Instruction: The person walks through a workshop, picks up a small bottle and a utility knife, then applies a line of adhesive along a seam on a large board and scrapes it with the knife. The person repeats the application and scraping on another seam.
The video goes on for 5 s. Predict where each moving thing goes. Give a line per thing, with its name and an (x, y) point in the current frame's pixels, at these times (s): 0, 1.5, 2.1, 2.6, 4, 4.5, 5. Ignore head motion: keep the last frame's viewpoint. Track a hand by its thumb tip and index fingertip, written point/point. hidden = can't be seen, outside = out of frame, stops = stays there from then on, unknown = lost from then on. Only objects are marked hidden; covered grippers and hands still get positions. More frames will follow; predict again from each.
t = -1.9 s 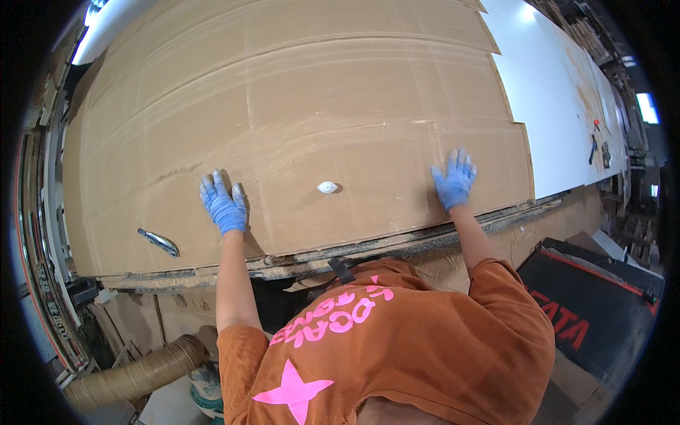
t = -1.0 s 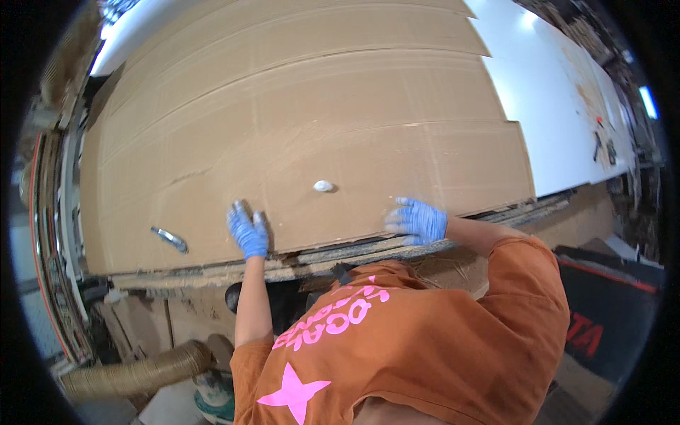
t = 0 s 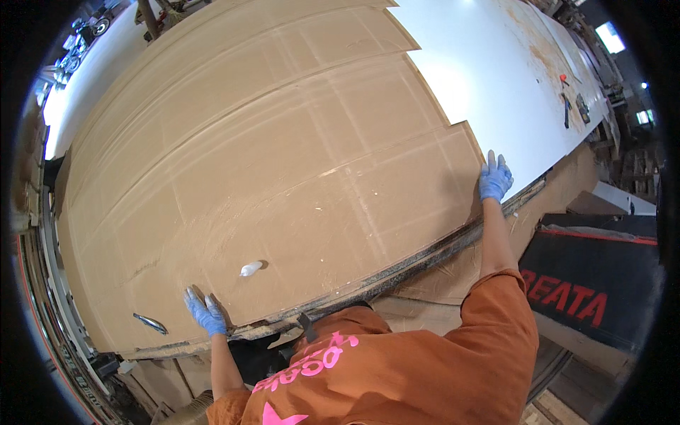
left hand: (208, 295)/(190, 287) (206, 289)/(189, 282) (206, 288)/(189, 281) (208, 289)/(191, 283) (233, 298)/(216, 288) (237, 222)/(219, 202) (246, 258)/(225, 234)
right hand: (484, 167)/(491, 153) (445, 165)/(452, 156) (444, 177)/(445, 173) (413, 223)/(414, 219) (280, 266)/(274, 241) (267, 262)/(264, 251) (266, 264)/(263, 253)

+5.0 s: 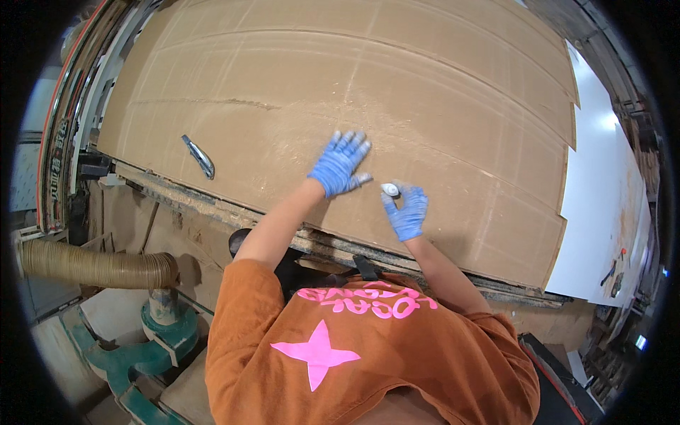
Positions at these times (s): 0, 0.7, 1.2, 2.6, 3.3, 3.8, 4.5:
small white glue bottle: (391, 190) (405, 187) (326, 108) (301, 103) (306, 101) (309, 101) (311, 102)
left hand: (368, 176)/(367, 143) (293, 153)/(271, 132) (261, 150)/(241, 139) stops
right hand: (385, 195)/(393, 186) (399, 188)/(403, 180) (332, 113)/(340, 105) (306, 106)/(320, 100) (311, 106)/(324, 99) (314, 105)/(326, 99) (317, 106)/(330, 100)

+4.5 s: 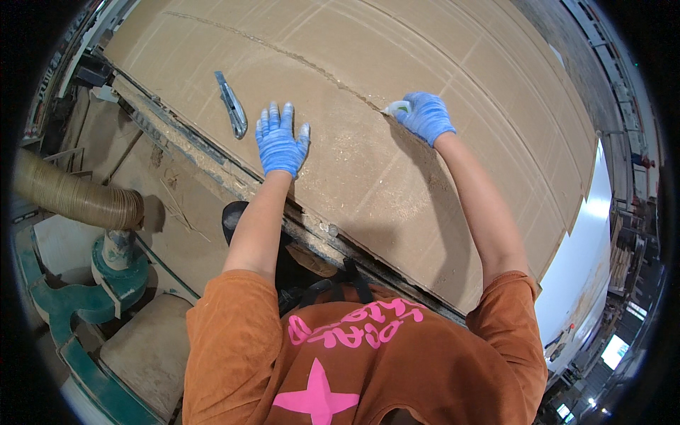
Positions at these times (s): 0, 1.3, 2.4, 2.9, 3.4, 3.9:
small white glue bottle: (399, 108) (421, 123) (426, 132) (435, 139) (442, 146) (451, 154)
right hand: (394, 111)/(406, 110) (417, 125)/(425, 124) (422, 131)/(431, 132) (432, 138)/(438, 139) (438, 144)/(445, 146) (446, 154)/(453, 153)

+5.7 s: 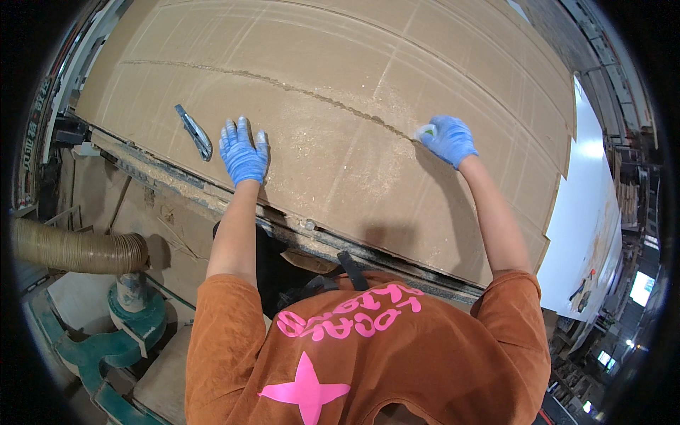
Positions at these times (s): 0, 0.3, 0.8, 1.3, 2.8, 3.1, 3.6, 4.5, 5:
small white glue bottle: (428, 132) (434, 134) (440, 139) (445, 142) (465, 153) (470, 154) (469, 157) (427, 183) (443, 204)
right hand: (425, 133)/(433, 133) (430, 136)/(439, 136) (436, 141)/(445, 141) (442, 144)/(449, 144) (459, 156)/(466, 155) (465, 156)/(470, 158) (462, 158)/(469, 159) (434, 183)/(428, 167) (439, 202)/(441, 194)

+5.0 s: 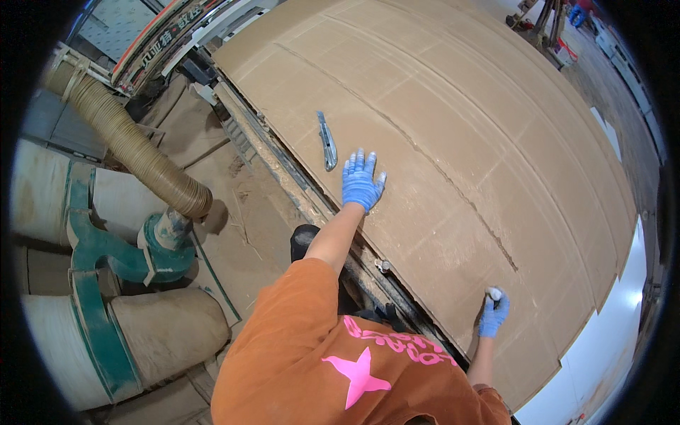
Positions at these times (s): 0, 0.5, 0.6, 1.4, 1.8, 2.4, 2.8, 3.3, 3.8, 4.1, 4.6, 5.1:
silver utility knife: (327, 141) (327, 141) (327, 141) (327, 141) (322, 135) (342, 123) (298, 108) (251, 71) (253, 69) (260, 55) (265, 47) (263, 47)
left hand: (383, 175)/(372, 153) (386, 174)/(374, 152) (386, 173)/(374, 151) (246, 285)/(239, 273) (222, 328)/(219, 328) (213, 207)/(211, 199) (224, 123)/(223, 112) (252, 66)/(251, 56) (254, 61)/(252, 53) (254, 60)/(252, 52) unknown
right hand: (488, 296)/(493, 290) (491, 311)/(504, 301) (490, 323)/(503, 313) (350, 170)/(366, 155) (344, 151)/(360, 144) (360, 149)/(369, 148) (315, 124)/(327, 125) (267, 92)/(271, 96) (265, 87)/(271, 90) (270, 75)/(282, 67) (272, 66)/(282, 57) (270, 64)/(280, 60)

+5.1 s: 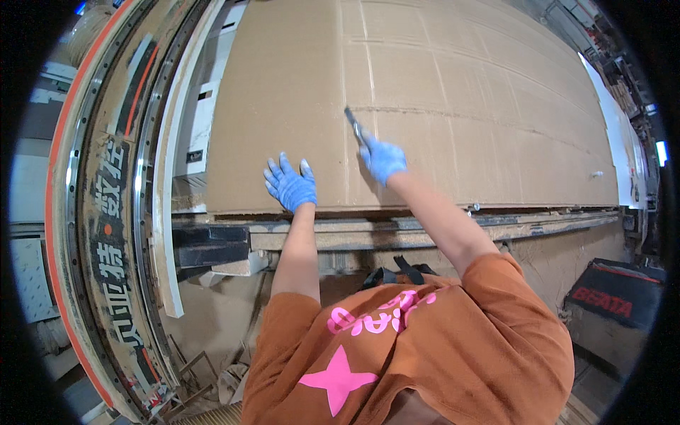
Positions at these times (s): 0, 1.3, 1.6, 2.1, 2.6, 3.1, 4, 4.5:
silver utility knife: (357, 129) (376, 123) (378, 123) (383, 127) (385, 125) (394, 118) (423, 123) (425, 135)
right hand: (366, 148)/(367, 133) (379, 141)/(383, 125) (380, 143)/(385, 127) (385, 142)/(391, 129) (387, 139)/(392, 125) (394, 137)/(400, 124) (422, 138)/(426, 130) (428, 146)/(435, 135)

